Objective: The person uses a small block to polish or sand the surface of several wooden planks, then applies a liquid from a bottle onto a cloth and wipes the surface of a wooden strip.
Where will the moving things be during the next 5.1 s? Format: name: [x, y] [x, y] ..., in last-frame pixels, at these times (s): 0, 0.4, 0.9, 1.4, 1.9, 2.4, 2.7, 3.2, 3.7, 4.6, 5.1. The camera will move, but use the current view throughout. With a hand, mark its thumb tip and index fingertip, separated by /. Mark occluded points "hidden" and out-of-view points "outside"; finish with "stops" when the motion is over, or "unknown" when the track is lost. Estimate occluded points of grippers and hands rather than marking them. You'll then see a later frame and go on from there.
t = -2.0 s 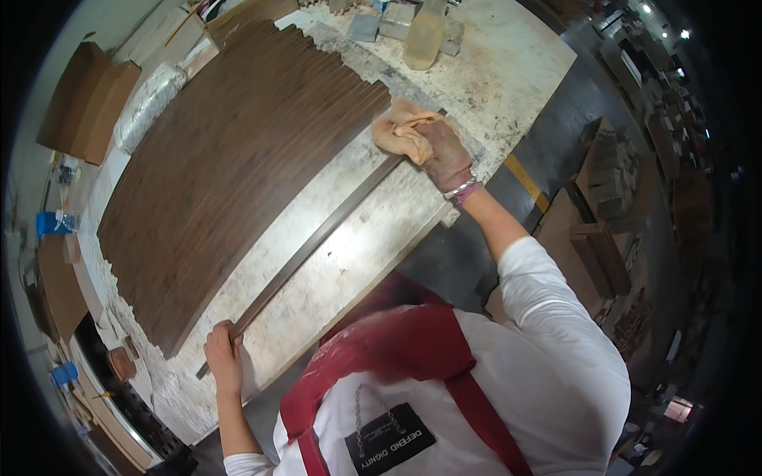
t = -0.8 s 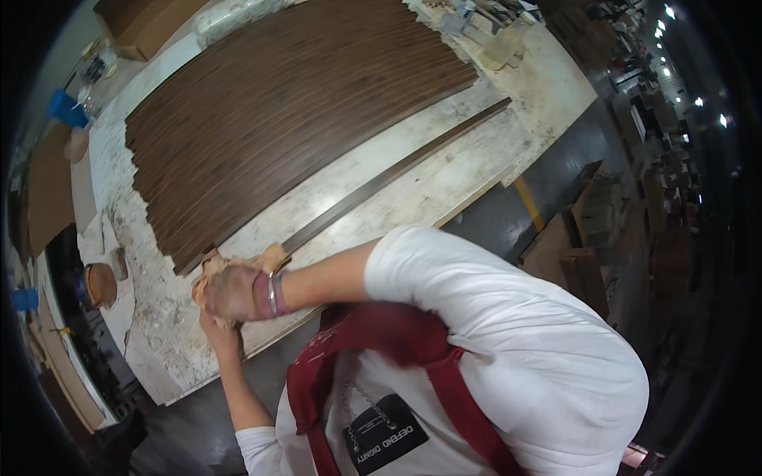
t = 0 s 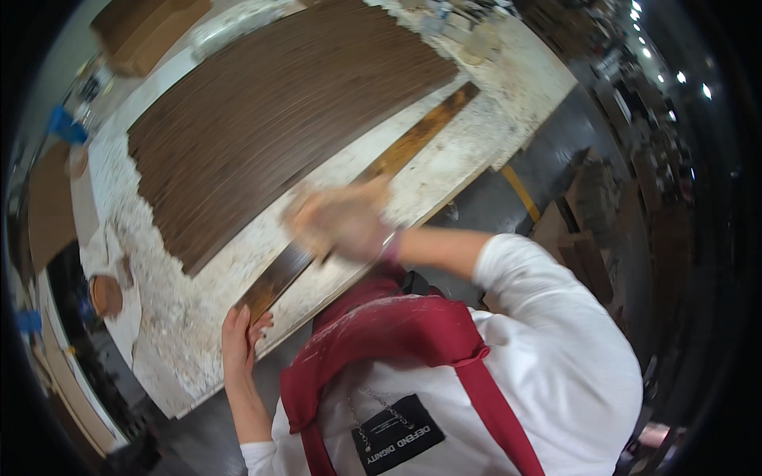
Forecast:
crumpled orange cloth: [321, 211] [444, 103] [496, 116] [249, 260] [245, 283] [369, 173] [469, 105] [484, 105] [474, 116] [208, 266] [215, 263]
long brown wooden strip: [363, 184] [350, 202] [354, 204] [370, 196] [358, 208] [345, 218] [361, 203] [369, 210] [375, 238] stops
long brown wooden strip: [312, 167] [312, 167] [312, 167] [312, 167] [312, 167] [312, 167] [312, 167] [312, 167] [312, 167] [332, 180] [340, 168]
left hand: [246, 305]/[254, 302] [237, 314]/[243, 311] [220, 317]/[220, 309] [259, 311]/[219, 284] [250, 307]/[198, 291] [301, 276]/[271, 238] [318, 258]/[298, 223] [320, 227]/[289, 190] [354, 226]/[331, 187] [218, 281]/[206, 273] [218, 285]/[211, 277]
right hand: [322, 230]/[322, 227] [452, 111]/[445, 102] [508, 100]/[497, 98] [288, 267]/[276, 252] [262, 294]/[263, 290] [378, 188]/[374, 187] [470, 119]/[469, 113] [491, 110]/[489, 99] [484, 126]/[480, 110] [225, 273]/[220, 271] [238, 268]/[226, 271]

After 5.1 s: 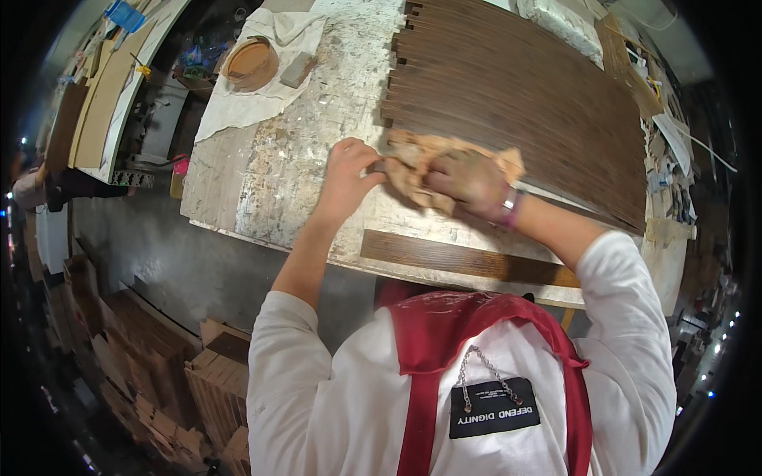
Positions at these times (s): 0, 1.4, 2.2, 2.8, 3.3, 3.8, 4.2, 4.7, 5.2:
crumpled orange cloth: [423, 169] [580, 206] [548, 204] [626, 238] [628, 236] [643, 255] [639, 240] [641, 241] [615, 232]
long brown wooden strip: [524, 200] [496, 197] [472, 205] [506, 219] [501, 210] [502, 208] [504, 213] [503, 211] [499, 209]
left hand: [381, 176]/[383, 164] [378, 175]/[373, 160] [474, 212]/[473, 200] [485, 214]/[483, 203] [472, 210]/[472, 199] [476, 217]/[478, 204] [493, 223]/[496, 212] [498, 226]/[502, 215] [494, 220]/[489, 207]
right hand: [436, 195]/[426, 185] [559, 212]/[567, 200] [546, 212]/[548, 203] [617, 247]/[620, 240] [620, 246]/[622, 239] [641, 260]/[643, 253] [635, 242]/[638, 235] [638, 246]/[638, 237] [613, 237]/[612, 227]

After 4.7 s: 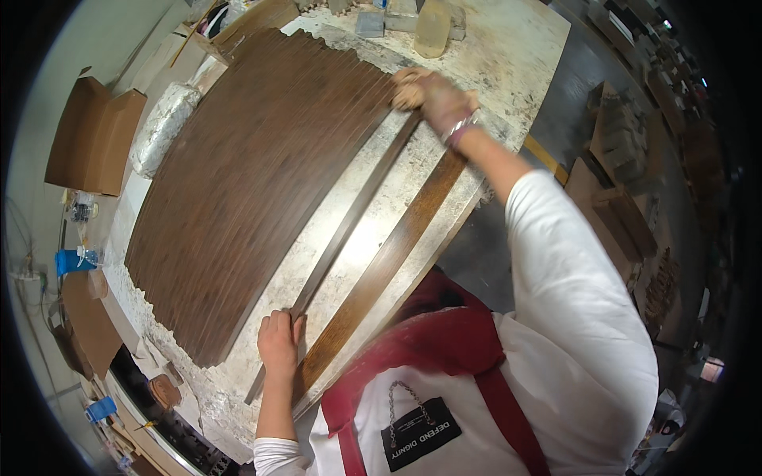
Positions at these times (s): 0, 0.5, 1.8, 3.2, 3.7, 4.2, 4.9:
crumpled orange cloth: [412, 89] [374, 145] [249, 361] [280, 337] [275, 348] [291, 288] [332, 213]
long brown wooden strip: [337, 240] [338, 239] [301, 289] [266, 351] [273, 338] [302, 297] [322, 251]
left hand: [301, 318]/[290, 315] [298, 315]/[288, 311] [259, 387]/[240, 379] [258, 398]/[254, 398] [264, 399]/[247, 393] [266, 389]/[235, 377] [299, 339]/[267, 314]
right hand: [415, 99]/[405, 94] [376, 154]/[369, 147] [263, 367]/[263, 369] [298, 333]/[269, 330] [284, 341]/[262, 340] [286, 299]/[292, 295] [337, 229]/[336, 216]

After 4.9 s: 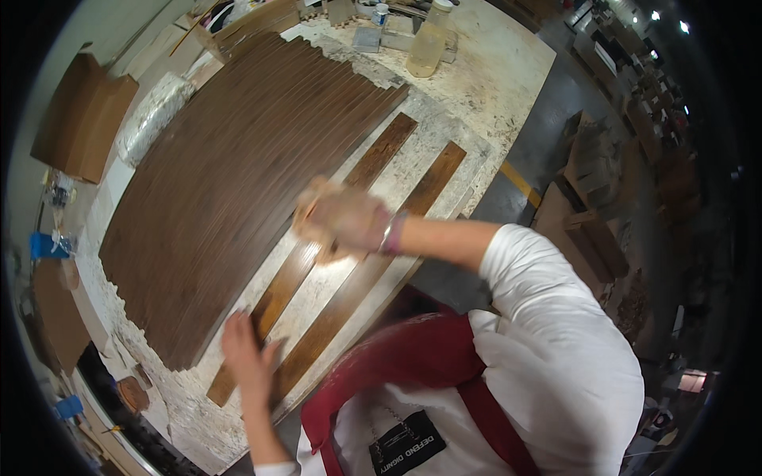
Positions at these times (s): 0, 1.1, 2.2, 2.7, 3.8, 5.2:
crumpled orange cloth: [319, 217] [496, 100] [441, 121] [476, 138] [459, 140] [418, 105]
long brown wooden strip: [363, 278] [363, 278] [366, 247] [334, 228] [337, 259] [372, 288]
long brown wooden strip: [304, 256] [334, 232] [343, 240] [315, 219] [328, 252] [366, 281]
left hand: [275, 345]/[244, 316] [325, 337]/[303, 309] [331, 334]/[306, 311] [307, 314]/[297, 289] [335, 282]/[307, 261] [218, 355]/[194, 345]
right hand: [323, 233]/[322, 220] [515, 83]/[514, 74] [445, 90]/[442, 98] [481, 136]/[478, 116] [464, 132]/[453, 118] [412, 80]/[412, 73]

